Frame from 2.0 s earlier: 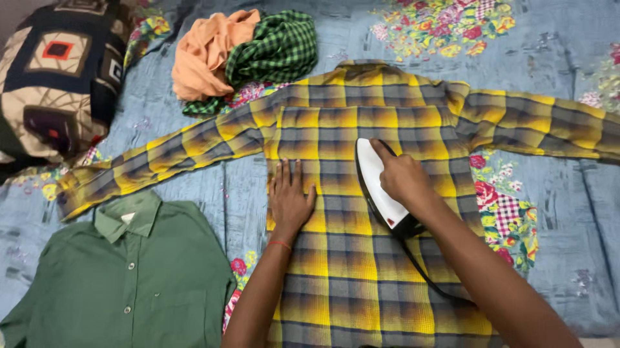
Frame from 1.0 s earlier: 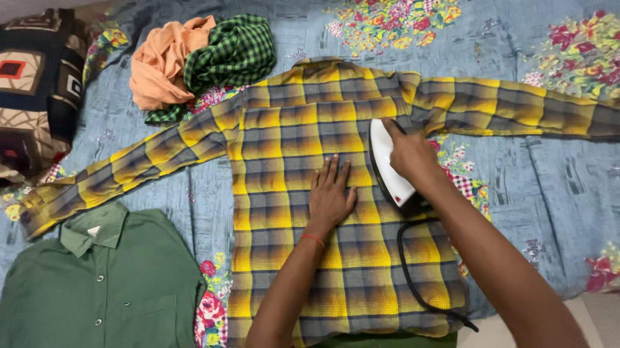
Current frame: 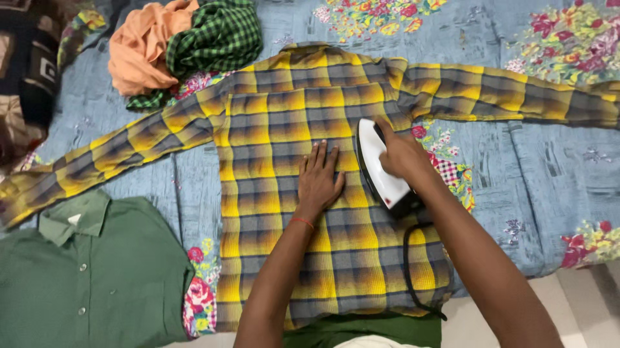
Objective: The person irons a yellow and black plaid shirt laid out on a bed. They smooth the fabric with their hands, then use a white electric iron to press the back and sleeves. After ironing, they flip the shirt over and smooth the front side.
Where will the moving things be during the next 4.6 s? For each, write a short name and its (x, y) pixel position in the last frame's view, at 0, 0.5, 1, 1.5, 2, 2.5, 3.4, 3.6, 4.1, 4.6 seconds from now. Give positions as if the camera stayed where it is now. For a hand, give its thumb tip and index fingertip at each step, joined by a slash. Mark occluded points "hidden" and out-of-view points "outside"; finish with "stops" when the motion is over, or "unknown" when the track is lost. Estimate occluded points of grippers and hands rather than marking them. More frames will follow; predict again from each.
white and black electric iron: (387, 169) (355, 200) (354, 217) (323, 202) (287, 198) (246, 215) (313, 226) (317, 219) (364, 222) (385, 212)
left hand: (343, 171)/(335, 146) (302, 201)/(292, 177) (266, 211)/(247, 185) (262, 216)/(239, 191) (239, 213)/(227, 192) (224, 228)/(211, 205) (265, 223)/(242, 199) (275, 228)/(248, 201) (272, 227)/(253, 201) (353, 220)/(345, 186)
right hand: (386, 154)/(380, 115) (352, 189)/(339, 149) (351, 206)/(337, 165) (314, 193)/(298, 155) (274, 188)/(259, 148) (231, 201)/(214, 166) (302, 215)/(277, 182) (309, 209)/(287, 175) (359, 208)/(344, 167) (381, 198)/(368, 158)

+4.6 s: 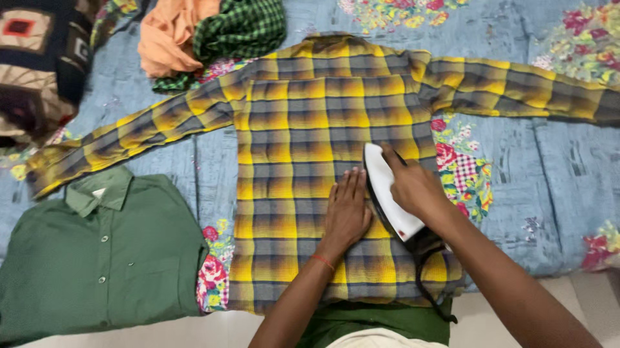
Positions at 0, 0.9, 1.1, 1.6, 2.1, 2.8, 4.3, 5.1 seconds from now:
white and black electric iron: (399, 198) (431, 209) (424, 195) (392, 219) (368, 247) (313, 233) (291, 246) (390, 257)
left hand: (367, 205)/(361, 171) (379, 207)/(369, 175) (378, 210)/(371, 178) (366, 236)/(354, 203) (327, 243)/(312, 214) (278, 241)/(264, 215) (245, 230)/(227, 209) (338, 238)/(326, 207)
right hand: (397, 184)/(387, 144) (432, 200)/(426, 159) (422, 185)/(418, 143) (391, 209)/(383, 166) (366, 242)/(352, 199) (305, 223)/(294, 182) (287, 237)/(263, 205) (391, 250)/(378, 202)

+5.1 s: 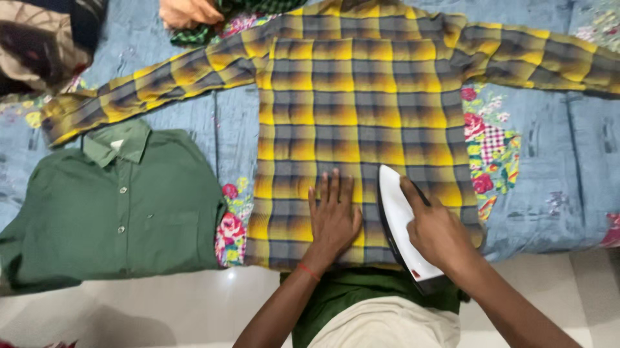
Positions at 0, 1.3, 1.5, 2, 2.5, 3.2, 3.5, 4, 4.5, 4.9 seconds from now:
white and black electric iron: (412, 229) (470, 172) (460, 159) (439, 167) (412, 163) (388, 170) (370, 134) (340, 131) (317, 142) (303, 164)
left hand: (357, 209)/(348, 177) (429, 162)/(433, 132) (423, 153)/(423, 124) (397, 154)/(393, 128) (381, 147)/(378, 119) (332, 144)/(323, 119) (332, 141)/(324, 115) (300, 148)/(285, 123) (275, 152)/(266, 130) (268, 151)/(254, 132)
right hand: (413, 222)/(405, 174) (473, 161)/(482, 117) (460, 144)/(468, 102) (438, 155)/(442, 111) (406, 148)/(410, 103) (383, 159)/(377, 117) (363, 117)/(363, 80) (330, 114)/(326, 75) (309, 129)/(303, 92) (295, 156)/(280, 119)

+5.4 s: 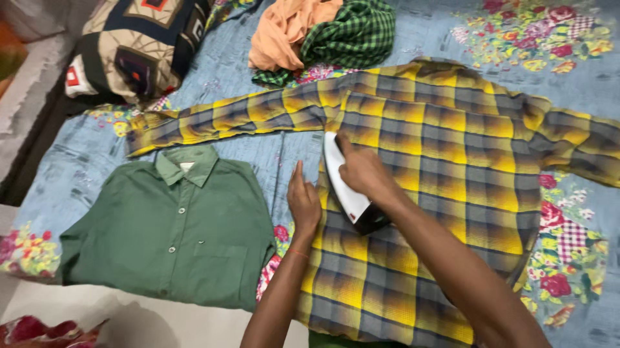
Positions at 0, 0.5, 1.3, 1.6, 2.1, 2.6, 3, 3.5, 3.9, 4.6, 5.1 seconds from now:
white and black electric iron: (352, 184) (389, 148) (438, 154) (476, 172) (501, 178) (535, 205) (552, 199) (541, 263) (545, 276) (505, 342) (463, 317)
left hand: (308, 182)/(299, 161) (359, 152)/(356, 127) (384, 155)/(371, 130) (384, 160)/(372, 132) (448, 170)/(442, 143) (449, 169)/(443, 143) (502, 267)/(503, 241) outside (472, 276)/(468, 240) (420, 273)/(413, 238) (391, 263)/(384, 231)
right hand: (346, 167)/(344, 130) (390, 127)/(386, 96) (440, 136)/(436, 100) (483, 155)/(479, 119) (510, 159)/(510, 122) (544, 191)/(549, 149) (564, 181)/(572, 141) (549, 246)/(555, 199) (551, 263)/(554, 216) (506, 337)/(508, 276) (460, 310)/(461, 255)

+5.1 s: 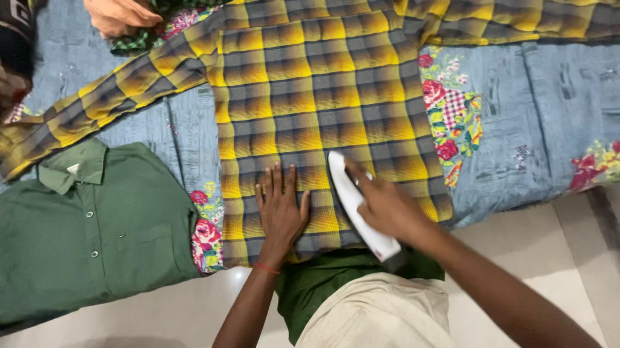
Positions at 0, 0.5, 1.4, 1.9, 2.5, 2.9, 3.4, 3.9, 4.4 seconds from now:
white and black electric iron: (366, 209) (316, 196) (379, 193) (438, 193) (346, 192) (330, 207) (307, 233) (333, 180) (349, 126)
left hand: (307, 190)/(291, 163) (283, 192)/(273, 165) (305, 202)/(286, 173) (302, 204)/(284, 176) (259, 214)/(246, 191) (237, 223)/(230, 200) (227, 225)/(225, 201) (256, 212)/(240, 180) (358, 195)/(353, 183)
right hand: (364, 204)/(352, 158) (306, 191)/(289, 151) (378, 184)/(365, 145) (435, 186)/(428, 143) (343, 196)/(317, 171) (338, 217)/(308, 197) (307, 246)/(276, 233) (340, 192)/(327, 143) (348, 123)/(350, 73)

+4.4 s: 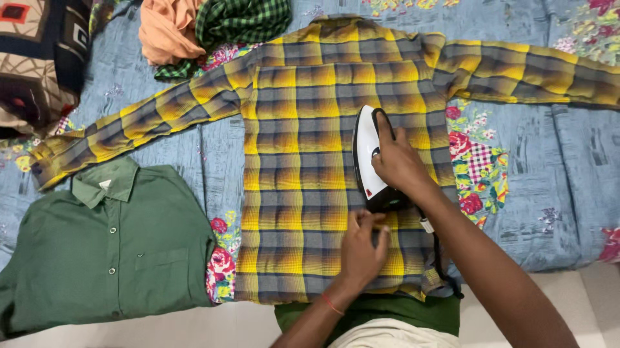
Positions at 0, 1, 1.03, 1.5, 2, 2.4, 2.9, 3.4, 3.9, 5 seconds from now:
white and black electric iron: (379, 159) (383, 155) (383, 155) (429, 162) (439, 148) (420, 100) (392, 61) (363, 47) (370, 56) (328, 62)
left hand: (382, 227)/(378, 215) (444, 343)/(440, 333) (429, 326)/(427, 319) (374, 168)/(361, 143) (380, 155)/(366, 130) (387, 106)/(373, 80) (363, 85)/(349, 63) (326, 51)/(320, 30) (323, 51)/(318, 33) (287, 70)/(274, 50)
right hand: (378, 156)/(385, 110) (377, 151)/(383, 105) (377, 151)/(383, 105) (430, 159)/(433, 113) (442, 144)/(439, 98) (425, 90)/(422, 48) (398, 50)/(389, 15) (371, 39)/(355, 4) (371, 46)/(367, 10) (330, 54)/(303, 25)

